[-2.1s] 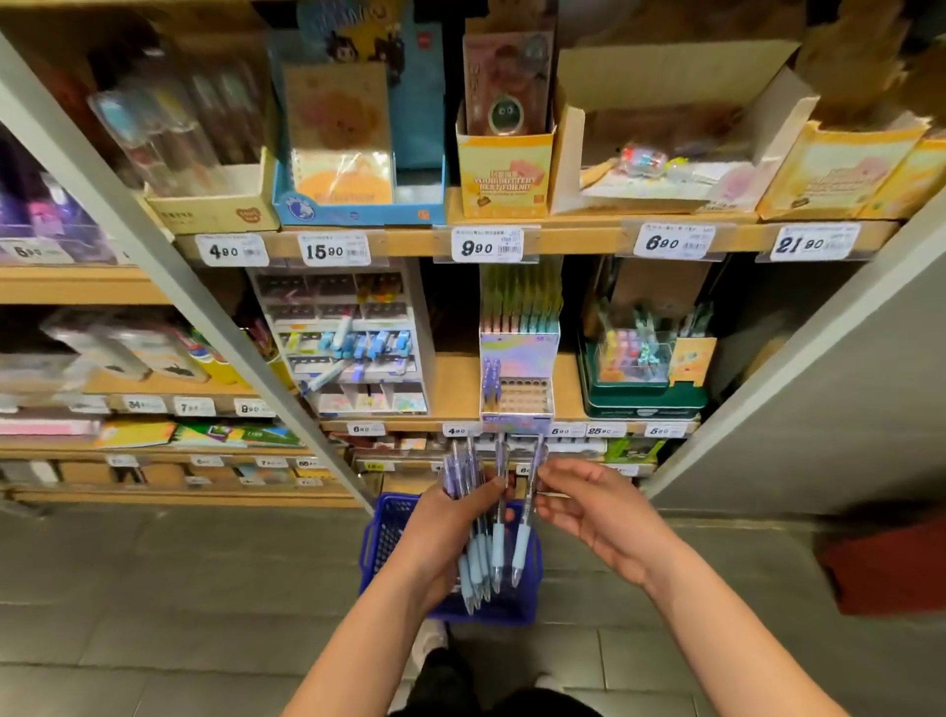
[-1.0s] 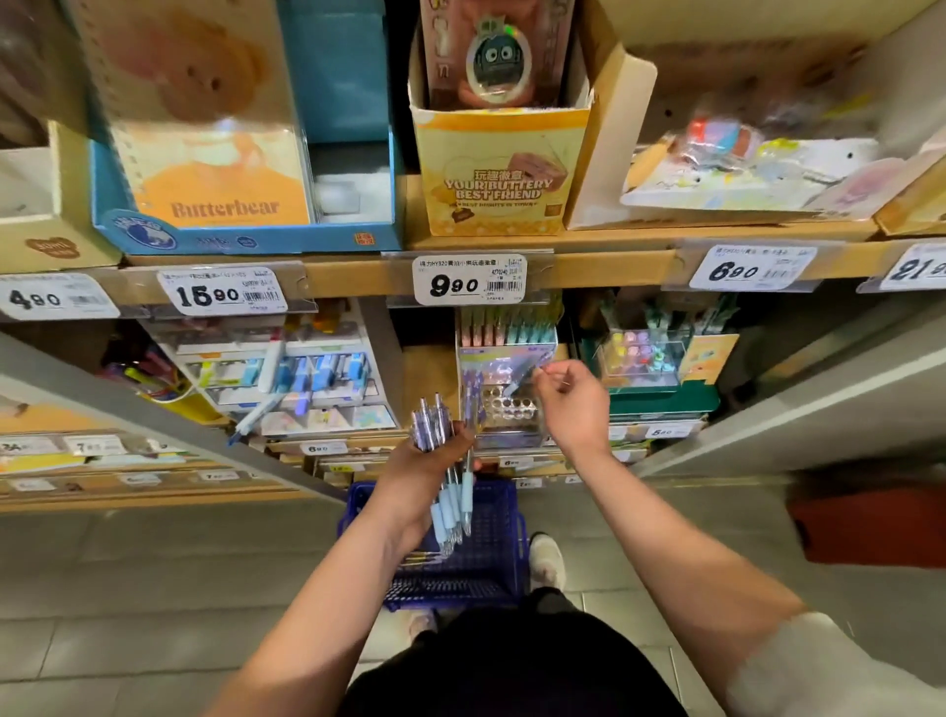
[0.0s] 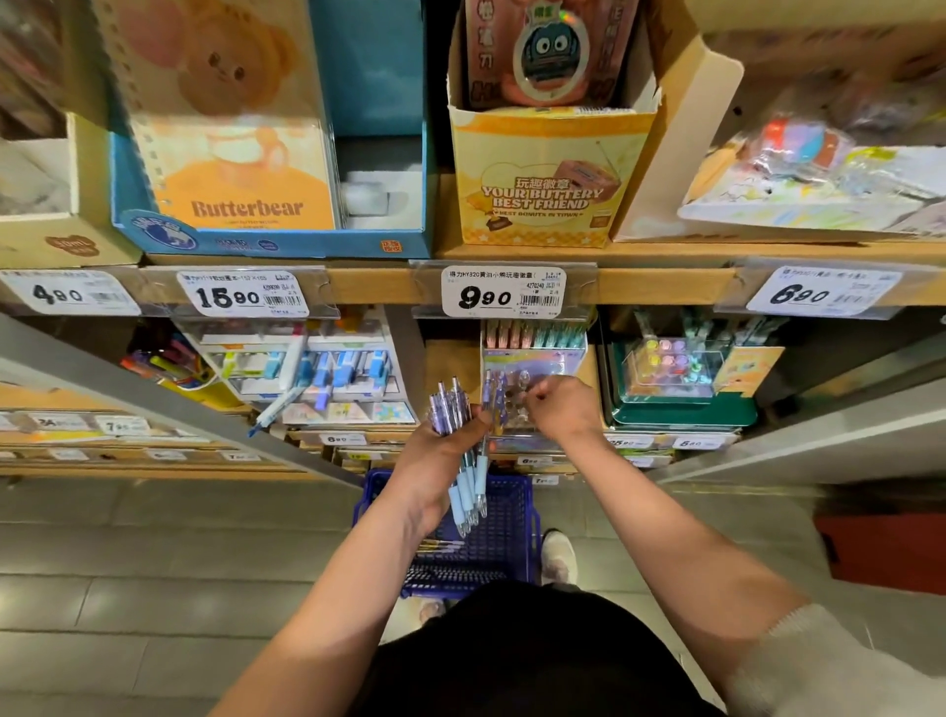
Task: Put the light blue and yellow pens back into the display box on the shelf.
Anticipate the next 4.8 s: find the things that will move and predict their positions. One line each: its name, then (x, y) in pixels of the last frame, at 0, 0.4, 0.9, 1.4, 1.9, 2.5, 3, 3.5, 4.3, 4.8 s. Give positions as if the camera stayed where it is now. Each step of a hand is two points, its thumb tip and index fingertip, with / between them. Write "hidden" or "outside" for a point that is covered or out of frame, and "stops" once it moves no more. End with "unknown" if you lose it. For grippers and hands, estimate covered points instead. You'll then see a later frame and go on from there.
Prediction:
bunch of light blue pens: (463, 458) (473, 459) (470, 460) (464, 465) (463, 465) (482, 462) (474, 465) (467, 463) (470, 474) (475, 477)
light blue pen: hidden (500, 437) (561, 372) (532, 382) (529, 391) hidden hidden hidden hidden hidden
light blue pen: hidden hidden hidden hidden hidden (503, 433) (554, 365) (526, 391) hidden hidden
light blue pen: hidden hidden hidden hidden hidden hidden hidden hidden (497, 452) (565, 382)
left hand: (490, 413)/(490, 409) (504, 421)/(508, 414) (498, 428)/(499, 424) (488, 429)/(489, 428) (492, 429)/(488, 428) (512, 419)/(512, 415) (490, 435)/(493, 433) (491, 430)/(492, 427) (492, 430)/(502, 427) (489, 423)/(501, 434)
right hand: (523, 388)/(524, 400) (505, 404)/(506, 395) (572, 367)/(574, 360) (542, 375)/(546, 373) (536, 387)/(541, 392) (511, 399)/(510, 390) (568, 366)/(569, 356) (536, 387)/(537, 384) (499, 412)/(490, 404) (579, 370)/(583, 360)

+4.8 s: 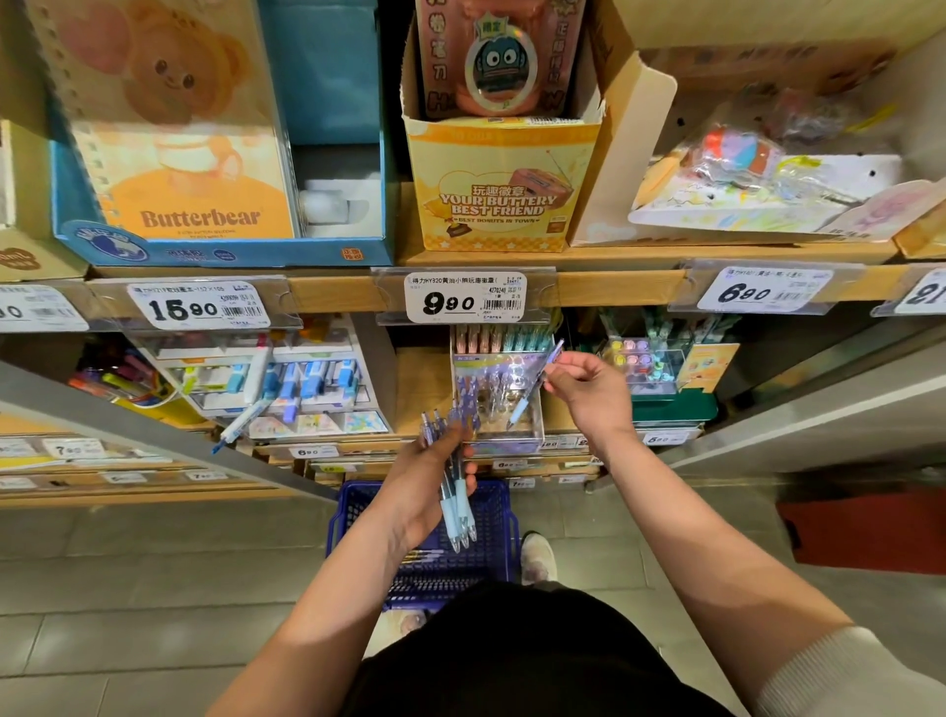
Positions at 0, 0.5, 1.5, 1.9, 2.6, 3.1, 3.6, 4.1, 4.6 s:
light blue pen: (535, 384) (510, 394) hidden hidden hidden hidden hidden hidden hidden
light blue pen: hidden hidden (474, 443) (527, 384) (497, 413) hidden hidden hidden hidden
light blue pen: hidden hidden hidden hidden hidden (468, 455) (525, 402) (514, 397) (503, 412)
left hand: (461, 427)/(474, 438) (468, 432)/(473, 435) (483, 429)/(485, 421) (464, 458)/(470, 435) (463, 448)/(463, 441) (471, 445)/(469, 437) (452, 429)/(463, 435) (446, 434)/(450, 436) (444, 442)/(450, 439)
right hand: (548, 372)/(552, 362) (517, 387)/(520, 383) (478, 408)/(477, 400) (540, 378)/(541, 368) (505, 415)/(502, 428) (484, 404)/(487, 423) (543, 380)/(540, 374) (522, 393)/(525, 387) (509, 413)/(514, 420)

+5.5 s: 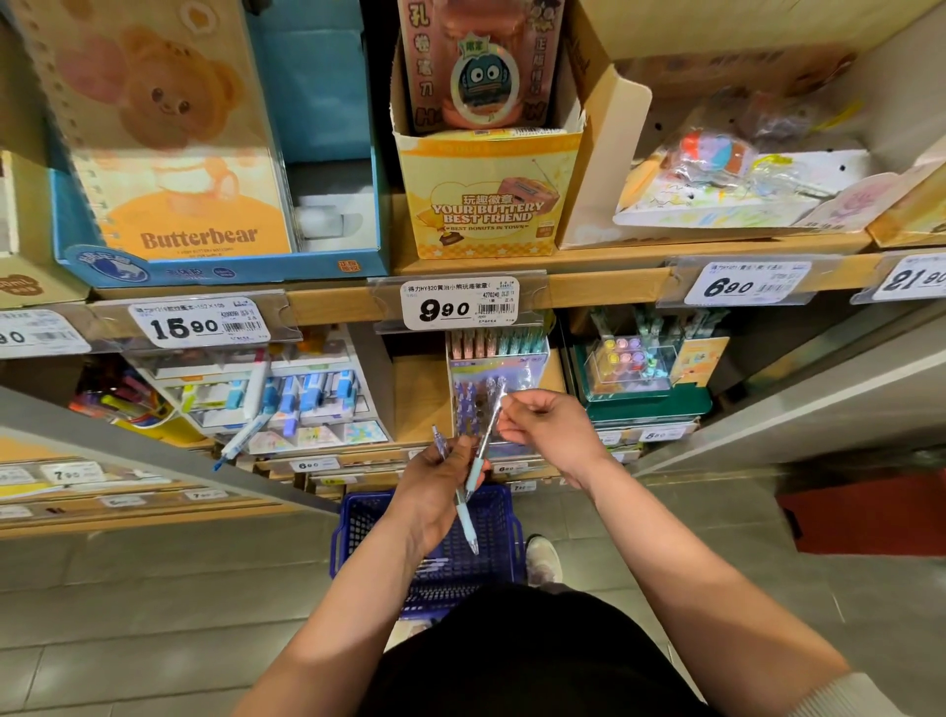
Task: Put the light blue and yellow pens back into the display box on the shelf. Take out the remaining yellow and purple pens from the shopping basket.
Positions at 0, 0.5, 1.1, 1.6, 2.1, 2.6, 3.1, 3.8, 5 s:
light blue pen: (485, 441) (525, 402) (500, 417) (494, 426) hidden hidden hidden hidden hidden
light blue pen: hidden (453, 492) (455, 482) (456, 470) (484, 453) (527, 409) (511, 417) (504, 428) hidden
left hand: (467, 441)/(482, 447) (447, 448)/(470, 453) (457, 456)/(460, 449) (461, 459)/(459, 441) (492, 449)/(488, 439) (447, 448)/(457, 445) (447, 446)/(455, 442) (443, 445)/(451, 441) (346, 586)/(354, 576)
right hand: (504, 407)/(497, 405) (544, 394)/(544, 385) (510, 414)/(509, 405) (502, 434)/(504, 431) (500, 421)/(499, 416) (538, 402)/(541, 395) (519, 412)/(519, 404) (517, 431)/(515, 437) (423, 546)/(417, 539)

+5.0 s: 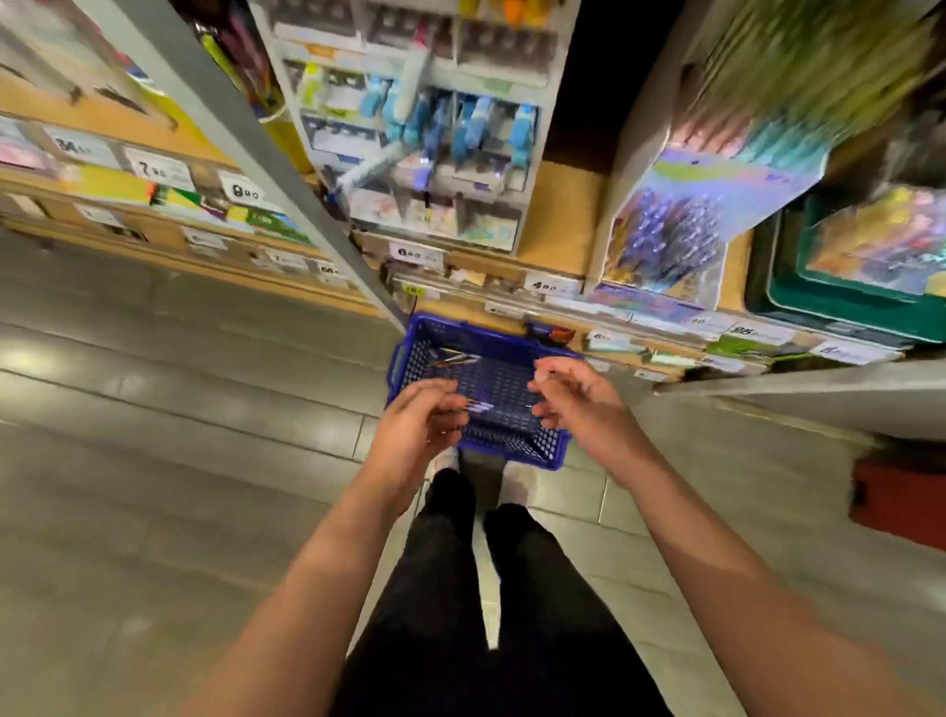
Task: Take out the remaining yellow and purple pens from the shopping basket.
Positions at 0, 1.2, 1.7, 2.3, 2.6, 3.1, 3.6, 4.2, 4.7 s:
yellow and purple pen: hidden (471, 405) (459, 396) (422, 390) (421, 392) hidden hidden hidden hidden
yellow and purple pen: hidden (464, 414) (464, 414) (464, 414) (463, 415) (430, 390) hidden hidden hidden
left hand: (443, 392)/(454, 385) (429, 378)/(431, 378) (434, 381)/(437, 382) (431, 374)/(433, 378) (428, 375)/(433, 377) (433, 374)/(439, 381) (427, 375)/(429, 379) (432, 375)/(433, 379) (434, 373)/(441, 378)
right hand: (541, 380)/(534, 370) (475, 403)/(477, 397) (461, 399)/(461, 396) (471, 416)/(472, 409) (473, 416)/(476, 413) (431, 394)/(428, 396) (468, 370)/(456, 358) (466, 383)/(467, 382) (440, 388)/(438, 390)

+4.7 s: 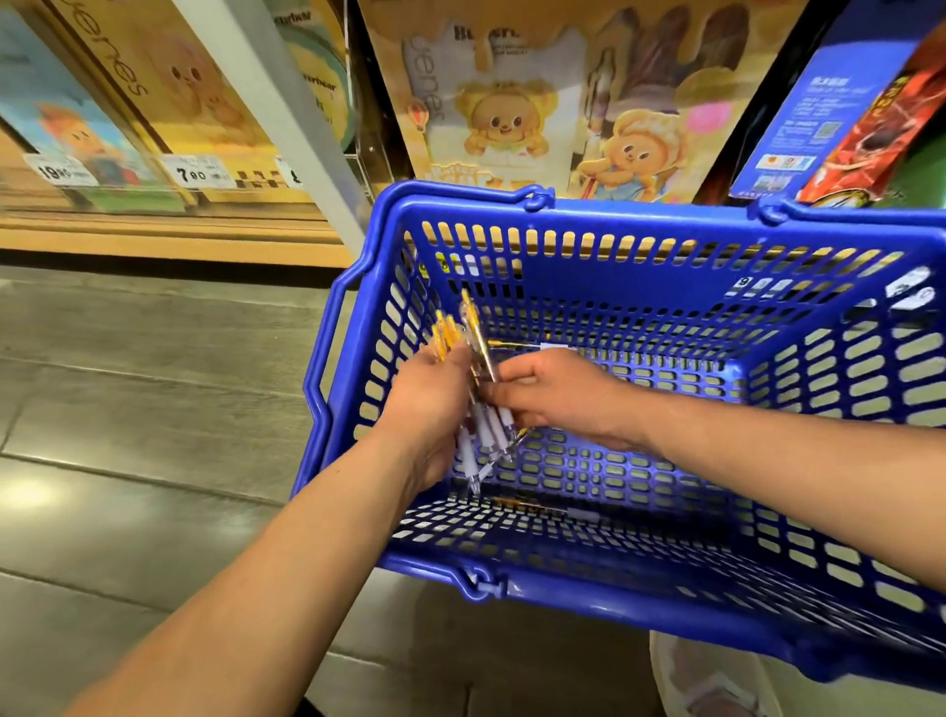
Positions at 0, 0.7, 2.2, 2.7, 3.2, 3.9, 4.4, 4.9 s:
bunch of yellow and purple pens: (464, 402) (435, 395) (451, 395) (419, 373) (407, 400) (452, 383) (445, 387) (441, 389)
yellow and purple pen: (507, 446) (507, 446) (480, 387) (453, 424) (461, 403) (475, 370) hidden hidden
left hand: (460, 347)/(483, 362) (434, 345)/(442, 362) (488, 347)/(494, 370) (462, 323)/(462, 335) (428, 355)/(436, 358) (473, 339)/(488, 356) (472, 341)/(471, 357) (467, 345)/(468, 357)
right hand: (481, 392)/(479, 403) (465, 384)/(465, 407) (487, 323)/(495, 351) (471, 432)/(476, 440) (440, 435)/(428, 441) (489, 369)/(479, 364) (574, 509)/(585, 494) (585, 491)/(588, 487)

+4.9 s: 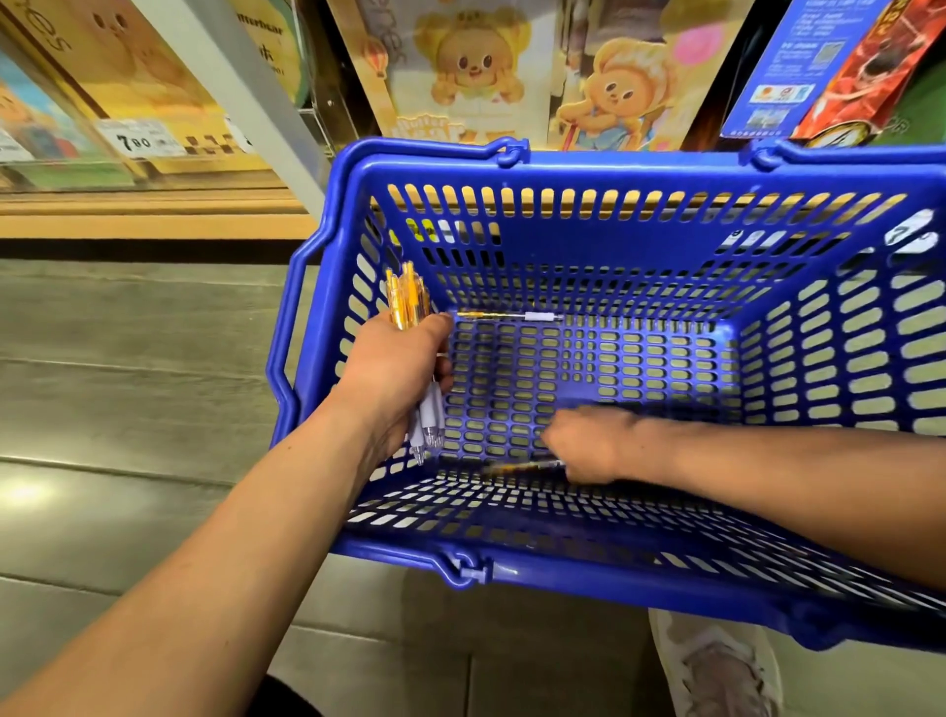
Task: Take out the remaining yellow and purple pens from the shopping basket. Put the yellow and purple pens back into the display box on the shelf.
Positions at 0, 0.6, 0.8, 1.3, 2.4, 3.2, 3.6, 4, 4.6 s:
yellow and purple pen: (532, 466) (441, 338) hidden hidden hidden hidden hidden hidden hidden
right hand: (576, 460)/(578, 455) (456, 374)/(455, 370) (510, 346)/(498, 326) (524, 338)/(509, 329) unknown

